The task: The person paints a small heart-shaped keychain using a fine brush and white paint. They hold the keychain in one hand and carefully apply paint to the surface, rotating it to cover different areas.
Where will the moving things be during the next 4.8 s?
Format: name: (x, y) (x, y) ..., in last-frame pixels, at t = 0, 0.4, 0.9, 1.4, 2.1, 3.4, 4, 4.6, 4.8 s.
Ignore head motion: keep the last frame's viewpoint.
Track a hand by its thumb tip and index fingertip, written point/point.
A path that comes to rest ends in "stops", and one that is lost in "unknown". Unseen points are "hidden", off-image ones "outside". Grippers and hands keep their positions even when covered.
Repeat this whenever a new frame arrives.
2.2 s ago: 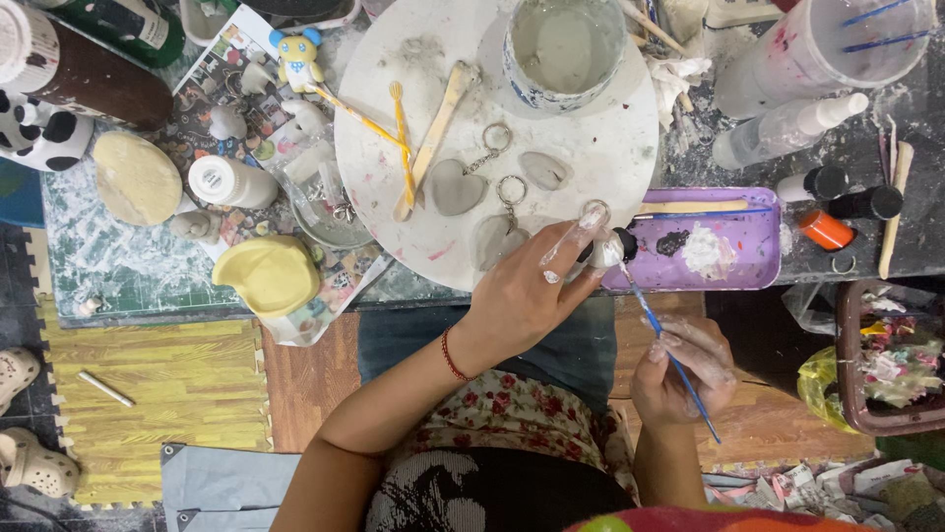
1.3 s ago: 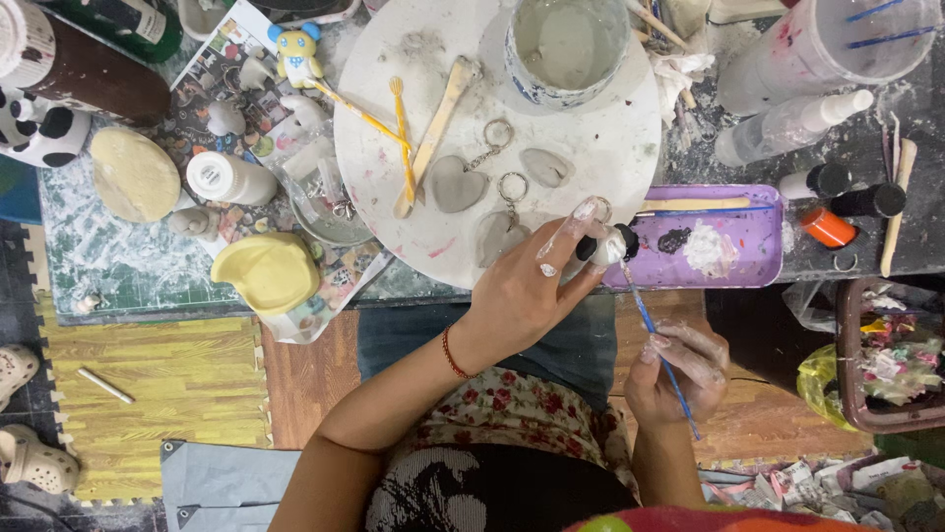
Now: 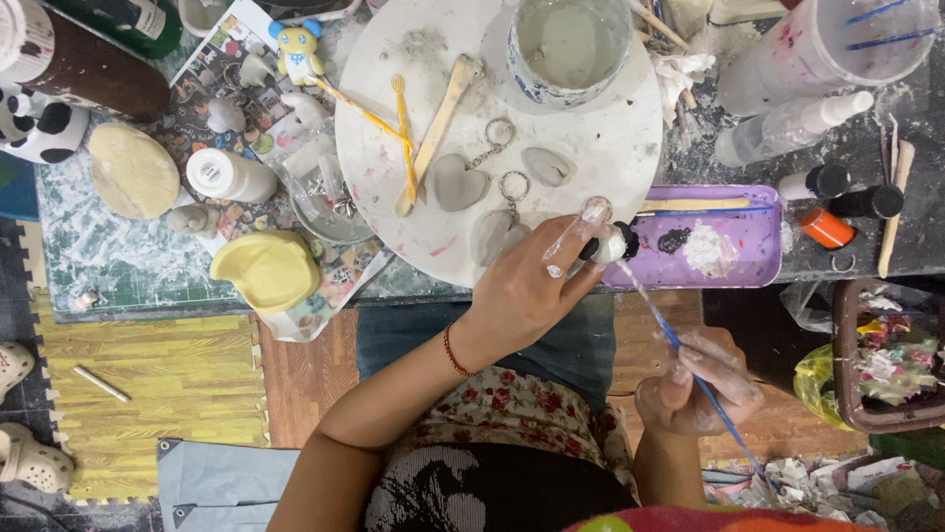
fine blue paintbrush: (695, 375) (678, 361) (686, 375) (684, 362) (678, 362) (689, 368) (699, 371) (709, 360) (722, 372)
right hand: (676, 357)/(685, 345) (663, 351)/(671, 343) (665, 353)/(671, 344) (675, 349)/(685, 342) (665, 340)/(669, 332) (675, 352)/(699, 341) (687, 360)/(706, 346) (698, 350)/(722, 340) (713, 351)/(734, 345)

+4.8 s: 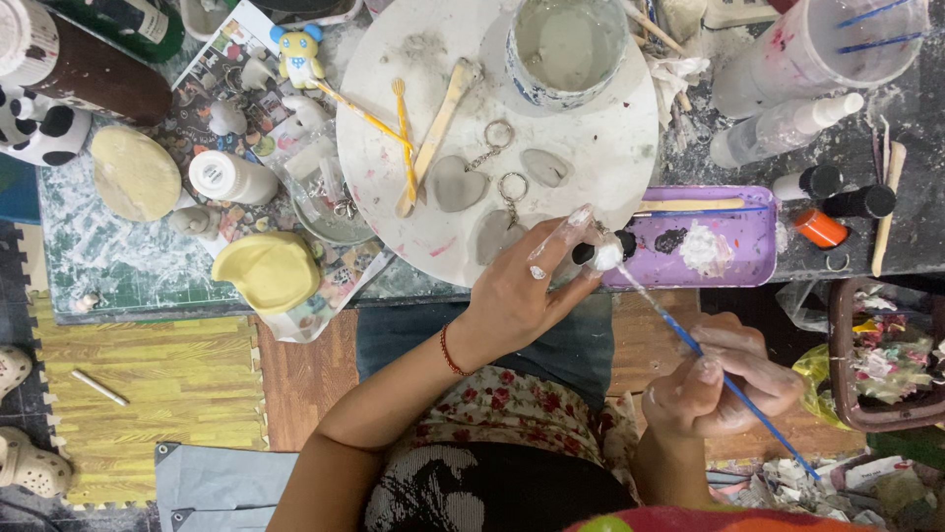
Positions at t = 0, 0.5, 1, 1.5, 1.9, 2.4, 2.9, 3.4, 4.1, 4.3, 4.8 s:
black and white clay keychain: (607, 253) (606, 252) (608, 254) (628, 249) (677, 268) (670, 293) (667, 290) stops
fine blue paintbrush: (718, 371) (711, 363) (713, 358) (816, 334) (778, 312) (804, 339) (771, 371) (751, 398) (742, 403) (736, 397) (728, 397)
left hand: (599, 278)/(575, 211) (598, 279)/(575, 212) (600, 276)/(576, 204) (615, 269)/(617, 210) (641, 277)/(690, 253) (654, 317)/(661, 248) (650, 310)/(660, 241) (644, 312)/(662, 247) (647, 312)/(664, 249) (646, 312)/(664, 248) (648, 309)/(656, 235)
right hand: (709, 350)/(729, 344) (706, 354)/(731, 344) (706, 354)/(724, 343) (798, 316)/(802, 322) (773, 297)/(779, 304) (795, 319)/(796, 325) (790, 379)/(784, 371) (744, 377)/(739, 379) (742, 381)/(727, 375) (730, 375)/(715, 373) (730, 383)/(730, 385)

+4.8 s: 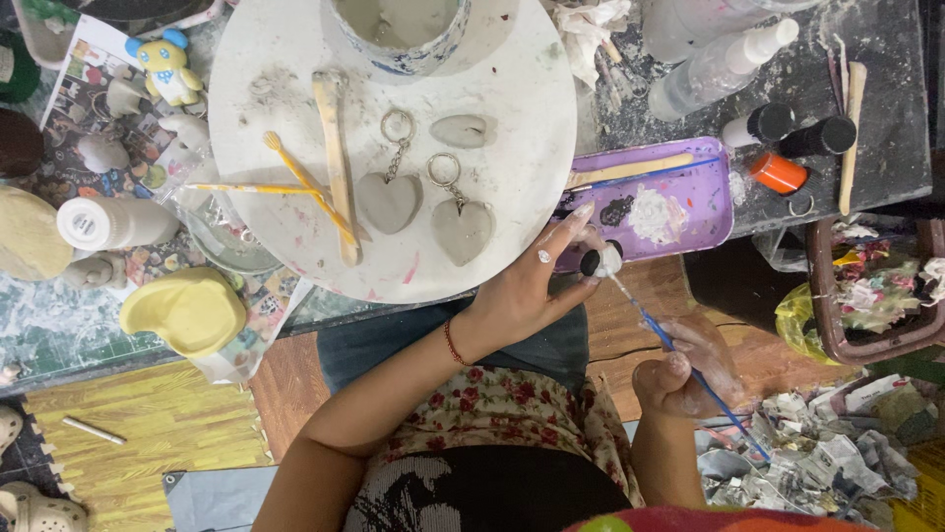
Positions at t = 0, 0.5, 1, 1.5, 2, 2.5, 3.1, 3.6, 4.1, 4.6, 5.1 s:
left hand: (595, 284)/(585, 206) (593, 282)/(583, 210) (593, 283)/(587, 216) (591, 283)/(590, 222) (591, 283)/(589, 222) (591, 283)/(590, 224) (593, 282)/(589, 222) (592, 284)/(588, 212) (596, 294)/(585, 216) (593, 295)/(586, 221) (594, 290)/(598, 225)
right hand: (688, 351)/(691, 351) (684, 350)/(674, 351) (688, 358)/(682, 357) (677, 353)/(671, 347) (670, 350)/(667, 345) (663, 348)/(661, 344) (672, 353)/(669, 348) (687, 348)/(681, 343) (706, 369)/(711, 354) (686, 377)/(669, 368) (682, 374)/(683, 363)

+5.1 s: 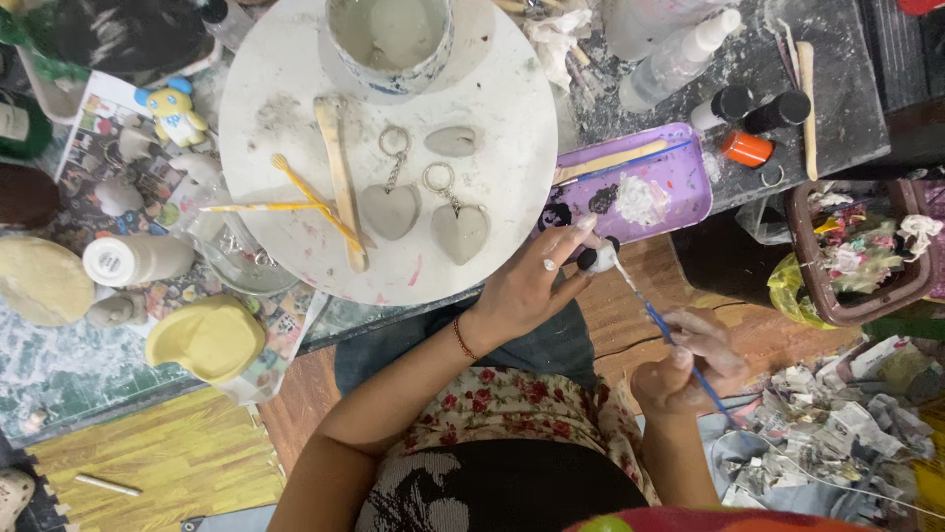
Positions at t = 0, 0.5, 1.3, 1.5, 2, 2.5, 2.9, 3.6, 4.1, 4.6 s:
black and white clay keychain: (601, 256) (598, 255) (600, 253) (600, 252) (602, 250) (601, 249) (605, 279) (591, 281) (601, 272) (603, 273)
fine blue paintbrush: (678, 346) (668, 339) (669, 355) (679, 357) (663, 349) (668, 352) (714, 379) (721, 295) (730, 333) (713, 342)
left hand: (590, 276)/(588, 213) (586, 275)/(591, 218) (588, 271)/(592, 220) (589, 272)/(592, 217) (591, 270)/(595, 215) (590, 272)/(590, 216) (598, 301)/(596, 256) (582, 302)/(575, 259) (593, 296)/(590, 233) (593, 296)/(588, 227)
right hand: (680, 346)/(680, 337) (665, 334)/(663, 332) (664, 341)/(664, 341) (673, 343)/(675, 339) (661, 339)/(662, 335) (663, 339)/(659, 339) (720, 375)/(726, 365) (738, 293)/(726, 296) (734, 330)/(721, 315) (740, 344)/(732, 330)

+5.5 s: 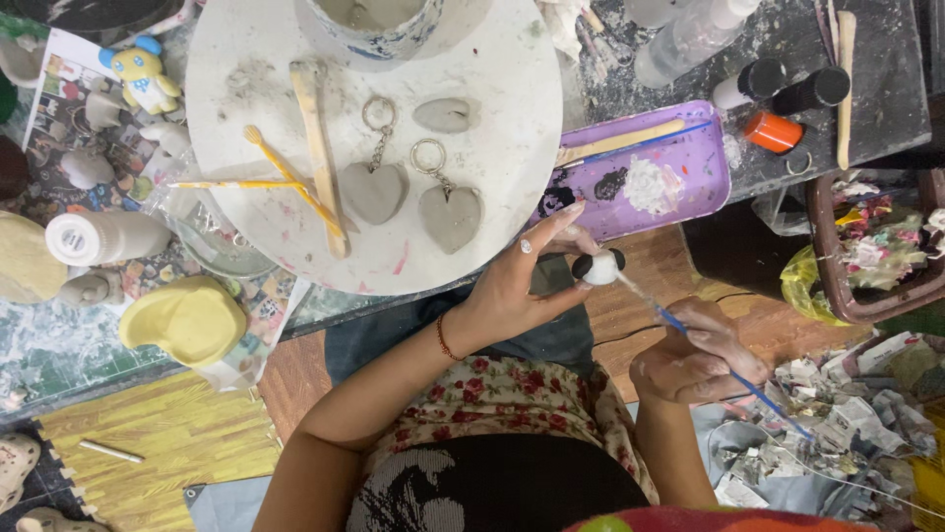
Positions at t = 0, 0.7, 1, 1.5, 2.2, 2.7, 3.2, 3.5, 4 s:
fine blue paintbrush: (715, 356) (704, 361) (701, 364) (697, 372) (676, 339) (659, 346) (646, 344) (644, 346) (650, 362)
right hand: (722, 370)/(707, 340) (699, 359)/(682, 333) (685, 356)/(674, 333) (686, 363)/(667, 340) (680, 346)/(684, 333) (652, 336)/(651, 329) (638, 338)/(658, 340) (634, 339)/(650, 342) (639, 349)/(653, 351)

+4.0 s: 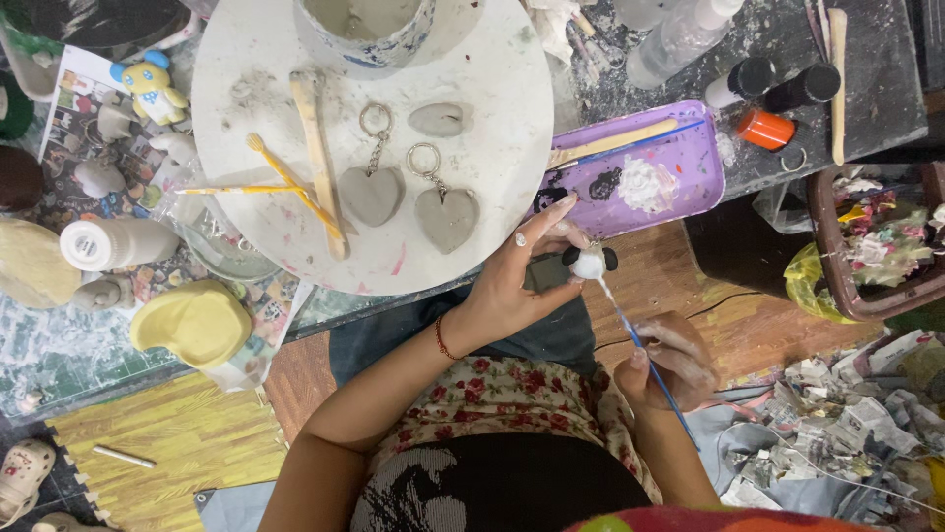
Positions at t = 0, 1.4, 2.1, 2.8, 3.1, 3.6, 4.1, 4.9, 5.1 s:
fine blue paintbrush: (650, 364) (672, 370) (669, 356) (680, 362) (673, 357) (683, 366) (675, 364) (740, 283) (759, 249)
right hand: (639, 350)/(652, 353) (663, 353)/(696, 357) (660, 338)/(666, 335) (675, 351)/(680, 346) (663, 337)/(665, 334) (674, 353)/(684, 352) (662, 333)/(666, 343) (730, 272)/(744, 274) (741, 224)/(744, 234)

